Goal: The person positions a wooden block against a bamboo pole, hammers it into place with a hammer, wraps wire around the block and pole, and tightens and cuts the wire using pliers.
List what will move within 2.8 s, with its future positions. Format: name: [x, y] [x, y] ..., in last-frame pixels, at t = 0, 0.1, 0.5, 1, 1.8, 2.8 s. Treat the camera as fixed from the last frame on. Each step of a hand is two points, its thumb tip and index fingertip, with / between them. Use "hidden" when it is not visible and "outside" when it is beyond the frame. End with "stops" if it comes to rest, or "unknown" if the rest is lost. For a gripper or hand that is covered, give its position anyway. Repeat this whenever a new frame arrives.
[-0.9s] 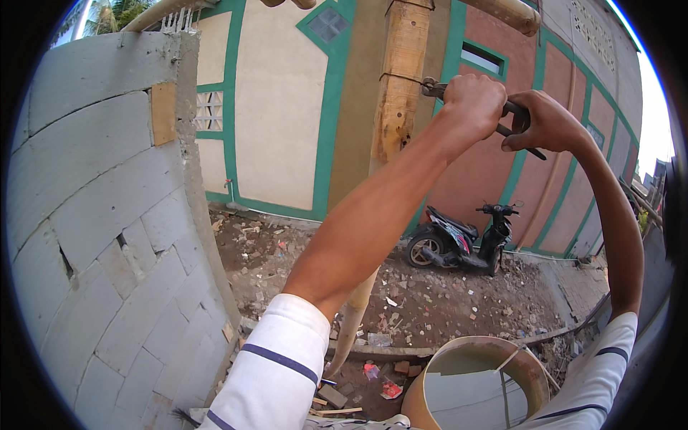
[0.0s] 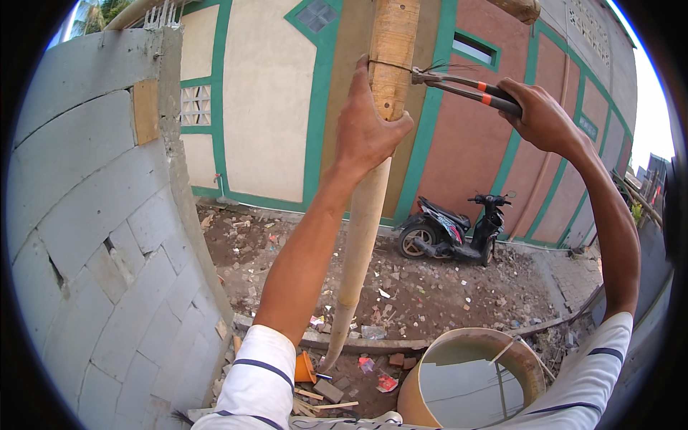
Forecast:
pliers with black and orange handles: [473, 90] [473, 90] [471, 91] [468, 88] [464, 113] [390, 360]
left hand: [403, 114]/[367, 59] [403, 112]/[367, 58] [404, 113]/[367, 59] [404, 113]/[368, 58] [400, 112]/[357, 65] [340, 259]/[278, 225]
right hand: [509, 108]/[504, 93] [506, 113]/[504, 100] [504, 128]/[508, 120] [503, 128]/[509, 126] [488, 132]/[491, 138] [397, 367]/[396, 368]

